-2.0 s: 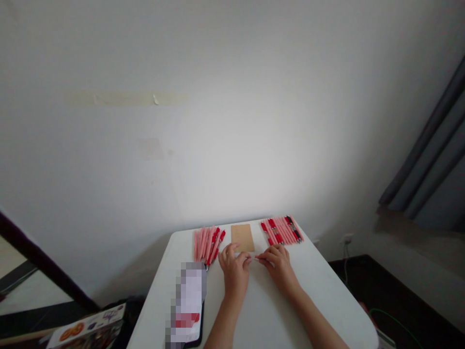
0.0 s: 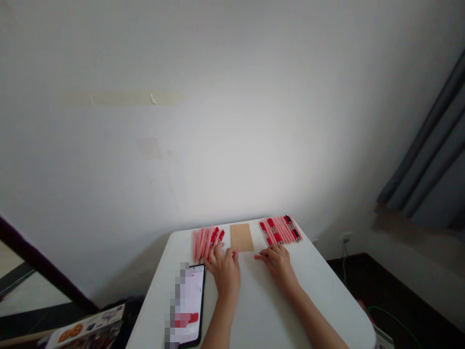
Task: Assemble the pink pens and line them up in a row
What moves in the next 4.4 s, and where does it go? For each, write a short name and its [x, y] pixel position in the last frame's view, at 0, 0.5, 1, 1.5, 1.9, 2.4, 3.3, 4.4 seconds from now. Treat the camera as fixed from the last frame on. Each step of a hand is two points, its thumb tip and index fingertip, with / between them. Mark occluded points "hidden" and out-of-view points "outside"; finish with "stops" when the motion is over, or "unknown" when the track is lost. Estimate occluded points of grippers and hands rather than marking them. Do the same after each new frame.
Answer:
thin white pen refill: [225, 247] [250, 252] stops
left hand: [236, 251]/[234, 252] [244, 253]/[245, 253] stops

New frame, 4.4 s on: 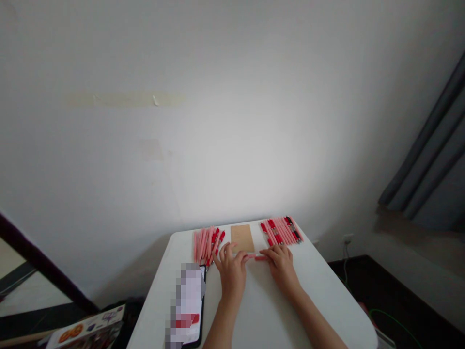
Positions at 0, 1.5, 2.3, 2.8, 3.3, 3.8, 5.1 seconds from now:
pink pen barrel: [262, 259] [262, 258] [261, 259] [264, 255] [268, 248] [268, 249] [259, 255]

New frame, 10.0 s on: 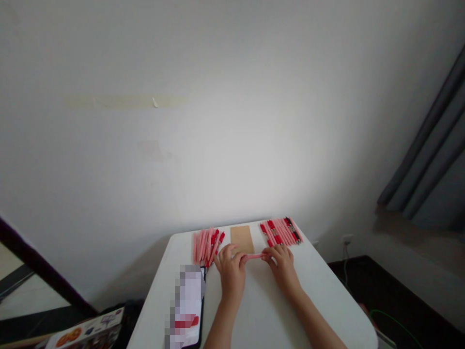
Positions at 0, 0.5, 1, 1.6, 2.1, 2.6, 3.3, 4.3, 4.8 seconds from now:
pink pen barrel: [258, 256] [259, 257] [258, 255] [258, 255] [259, 253] [260, 253] [281, 258] stops
left hand: [245, 256]/[246, 256] [246, 257]/[247, 257] [245, 256]/[246, 256] [246, 256]/[247, 256] [245, 255]/[245, 253] [248, 257]/[248, 256] [251, 264]/[248, 254] stops
right hand: [264, 255]/[263, 254] [266, 253]/[263, 256] [264, 254]/[264, 251] [266, 253]/[265, 253] [265, 253]/[266, 247] [270, 250]/[268, 251] [295, 238]/[290, 249] stops

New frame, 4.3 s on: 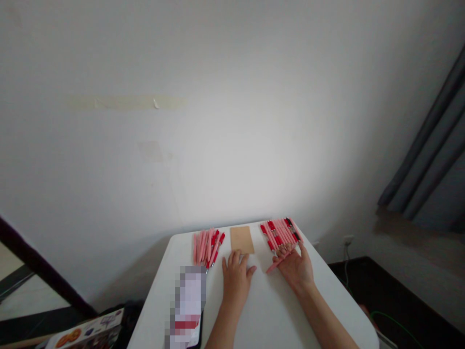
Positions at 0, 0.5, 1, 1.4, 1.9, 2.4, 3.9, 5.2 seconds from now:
pink pen barrel: [281, 259] [282, 258] [280, 255] [277, 246] [281, 250] [277, 251] [269, 252] [271, 249]
brown paper notepad: [242, 240] [242, 240] [243, 242] [242, 243] [246, 249] [254, 256] stops
left hand: [251, 266]/[249, 255] [251, 267]/[249, 255] [249, 261]/[248, 254] [246, 262]/[246, 256] [242, 260]/[243, 254] [248, 266]/[249, 257] [251, 271]/[248, 255] [251, 271]/[248, 254]
right hand: [297, 241]/[292, 251] [296, 240]/[292, 249] [285, 244]/[284, 238] [283, 244]/[280, 245] [282, 246]/[276, 245] [267, 255]/[265, 253] [258, 259]/[256, 259] [262, 253]/[262, 254]

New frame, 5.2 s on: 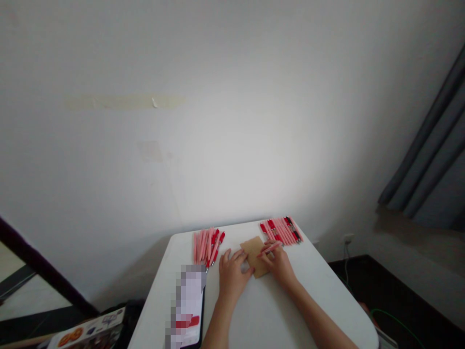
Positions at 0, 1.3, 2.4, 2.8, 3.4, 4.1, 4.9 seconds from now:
pink pen barrel: [271, 248] [276, 248] [280, 251] [280, 253] [259, 252] [252, 252] [256, 250]
brown paper notepad: [256, 256] [245, 245] stops
left hand: [251, 269]/[247, 253] [240, 255]/[240, 247] [238, 255]/[240, 246] [239, 256]/[241, 247] [251, 255]/[249, 250] [239, 248]/[240, 249] [240, 250]/[240, 248]
right hand: [261, 252]/[262, 253] [268, 249]/[264, 247] [289, 235]/[281, 248] [289, 236]/[284, 252] [262, 256]/[258, 248] [264, 257]/[259, 252] [270, 252]/[266, 248]

